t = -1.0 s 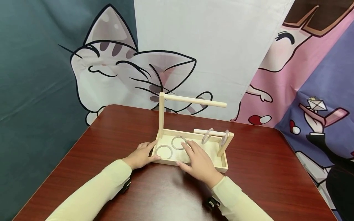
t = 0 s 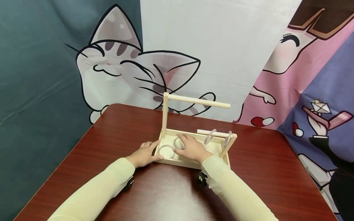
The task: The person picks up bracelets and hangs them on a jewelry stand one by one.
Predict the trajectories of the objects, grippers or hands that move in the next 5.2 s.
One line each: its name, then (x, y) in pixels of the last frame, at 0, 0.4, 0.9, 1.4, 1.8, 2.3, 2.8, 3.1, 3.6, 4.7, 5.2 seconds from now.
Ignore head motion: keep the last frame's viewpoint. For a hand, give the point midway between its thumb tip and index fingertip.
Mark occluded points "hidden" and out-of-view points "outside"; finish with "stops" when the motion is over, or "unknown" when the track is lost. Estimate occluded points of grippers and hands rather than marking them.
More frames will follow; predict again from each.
right hand: (174, 142) (173, 142) (174, 143) (176, 144) (177, 145) (177, 145) (178, 147) (178, 148) (178, 150) (177, 147) (180, 144)

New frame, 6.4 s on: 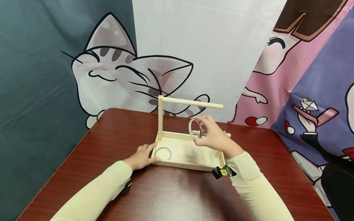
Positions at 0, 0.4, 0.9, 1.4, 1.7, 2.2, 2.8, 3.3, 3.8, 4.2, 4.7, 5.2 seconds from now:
translucent pale bangle bracelet: (195, 130) (203, 125) (211, 120) (219, 115) (221, 111) (221, 107) (217, 108) (213, 108) (207, 109) (201, 108) (193, 107) (186, 107)
right hand: (193, 130) (201, 124) (210, 119) (217, 113) (220, 109) (221, 105) (217, 105) (213, 106) (208, 107) (201, 107) (193, 106) (187, 106)

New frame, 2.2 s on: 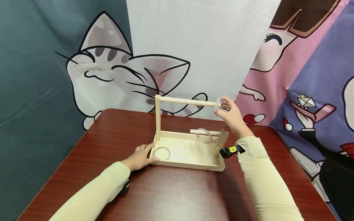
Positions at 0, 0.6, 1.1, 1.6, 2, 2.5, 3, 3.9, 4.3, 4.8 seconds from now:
translucent pale bangle bracelet: (218, 106) (214, 106) (210, 107) (205, 107) (199, 107) (191, 106) (184, 106) (173, 106) (168, 105) (165, 105)
right hand: (218, 104) (215, 104) (211, 104) (205, 106) (199, 106) (190, 105) (184, 105) (172, 104) (167, 104) (163, 103)

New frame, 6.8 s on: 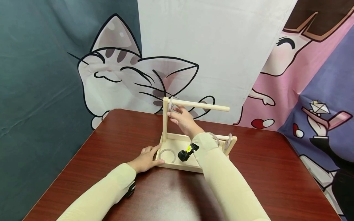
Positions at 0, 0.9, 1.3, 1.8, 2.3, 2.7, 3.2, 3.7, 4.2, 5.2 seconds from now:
right hand: (170, 108) (169, 125) (168, 134) (168, 142) (169, 147) (169, 151) (168, 153) (166, 153) stops

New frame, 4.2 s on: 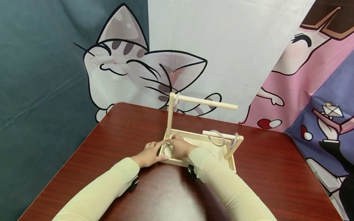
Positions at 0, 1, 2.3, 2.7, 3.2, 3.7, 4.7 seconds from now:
translucent pale bangle bracelet: (171, 152) (171, 151) (172, 148) (174, 147) (175, 144) (177, 141) (178, 138)
right hand: (168, 150) (168, 149) (171, 149) (172, 147) (173, 144) (174, 140) (175, 138)

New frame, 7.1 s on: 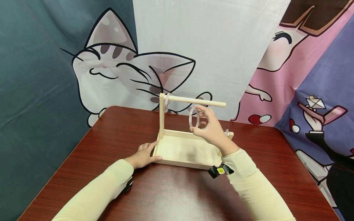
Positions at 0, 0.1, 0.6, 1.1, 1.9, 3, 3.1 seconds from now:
translucent pale bangle bracelet: (194, 119) (196, 117) (208, 111) (217, 106) (225, 105) (219, 107) (218, 107)
right hand: (192, 118) (194, 116) (206, 109) (216, 103) (226, 102) (220, 101) (219, 101)

